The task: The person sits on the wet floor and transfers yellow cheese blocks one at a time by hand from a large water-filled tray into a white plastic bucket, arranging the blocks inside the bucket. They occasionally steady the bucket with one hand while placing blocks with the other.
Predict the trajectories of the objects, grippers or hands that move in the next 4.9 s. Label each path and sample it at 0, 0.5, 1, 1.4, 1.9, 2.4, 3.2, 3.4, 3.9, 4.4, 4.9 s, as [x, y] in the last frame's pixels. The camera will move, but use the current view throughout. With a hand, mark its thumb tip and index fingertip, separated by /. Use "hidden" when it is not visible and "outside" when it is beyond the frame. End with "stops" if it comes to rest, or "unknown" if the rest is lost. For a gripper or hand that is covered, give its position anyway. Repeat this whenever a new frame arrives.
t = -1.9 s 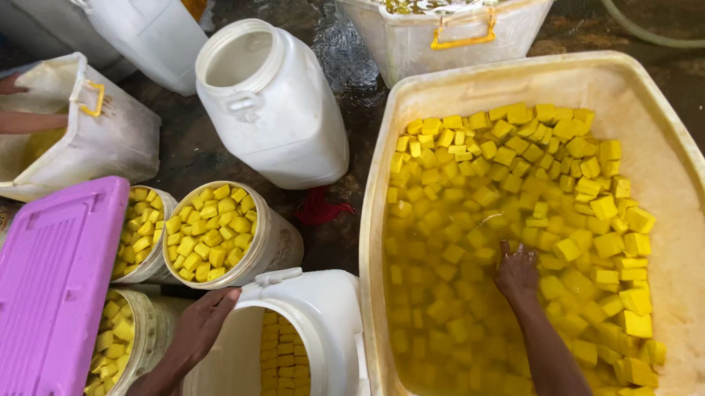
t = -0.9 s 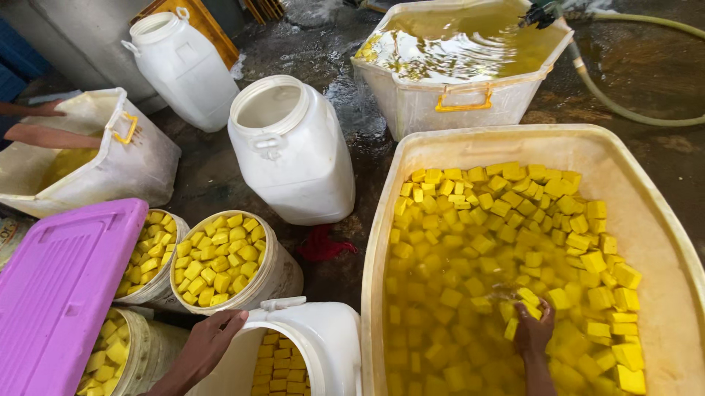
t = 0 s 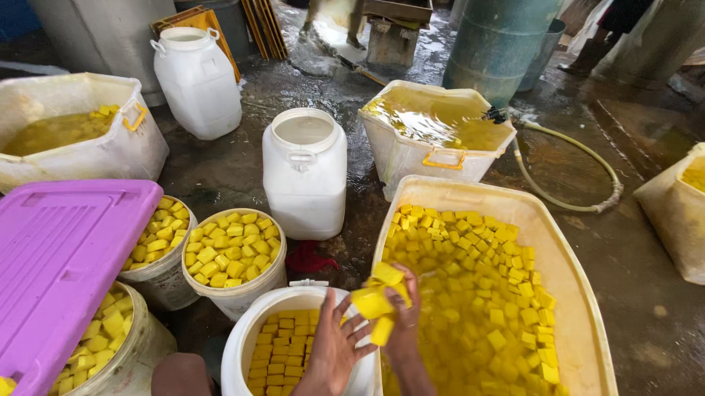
handful of yellow cheese blocks: [381, 298] [333, 324] [343, 323] [282, 312] [214, 272] [188, 279] [212, 263] [210, 264] [207, 264] [209, 259] [206, 254]
yellow cheese block: hidden hidden hidden [362, 296] [295, 341] [322, 346] hidden hidden hidden hidden hidden
left hand: [328, 297]/[351, 302] [308, 305]/[336, 304] [329, 304]/[352, 304] [270, 293]/[294, 289] [200, 259]/[209, 252] [176, 263]/[191, 258] [202, 248]/[218, 248] [202, 248]/[216, 248] [199, 249]/[213, 246] [200, 245]/[213, 244] [193, 240]/[204, 235]
right hand: [389, 292]/[392, 270] [320, 333]/[338, 310] [336, 329]/[349, 307] [368, 302]/[364, 282] [298, 334]/[298, 334] [314, 338]/[327, 329] [352, 316]/[361, 321] [352, 319]/[361, 323] [326, 343]/[335, 345] [350, 317]/[357, 317] [344, 310]/[348, 306]

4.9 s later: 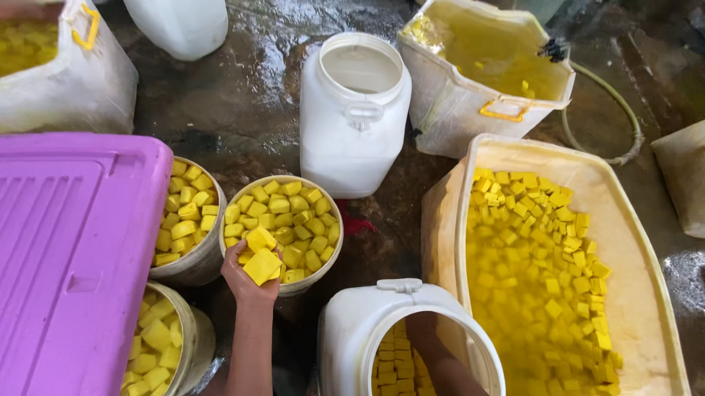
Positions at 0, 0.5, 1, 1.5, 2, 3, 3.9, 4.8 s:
handful of yellow cheese blocks: [261, 257] [246, 267] [257, 247] [335, 293] [419, 353] hidden [269, 275] hidden
yellow cheese block: hidden hidden hidden hidden [468, 340] [425, 357] [444, 346] hidden
left hand: [241, 242]/[252, 232] [226, 252]/[238, 242] [242, 232]/[254, 228] [336, 265]/[347, 256] [438, 319]/[457, 322] unknown
right hand: [409, 298]/[408, 290] [417, 310]/[418, 301] [409, 318]/[414, 307] [466, 336]/[450, 325] [474, 340]/[468, 317] [431, 349]/[419, 338] [434, 337]/[435, 326] [421, 315]/[422, 306]

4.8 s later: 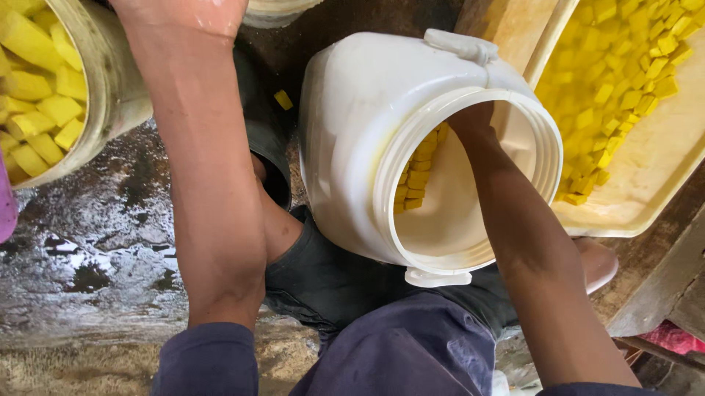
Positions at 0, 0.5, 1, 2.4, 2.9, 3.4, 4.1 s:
right hand: [442, 103]/[445, 92] [432, 105]/[432, 103] [427, 166]/[423, 167] [420, 52]/[434, 47] [468, 57]/[454, 46] [390, 84]/[399, 77] [391, 98]/[393, 94]

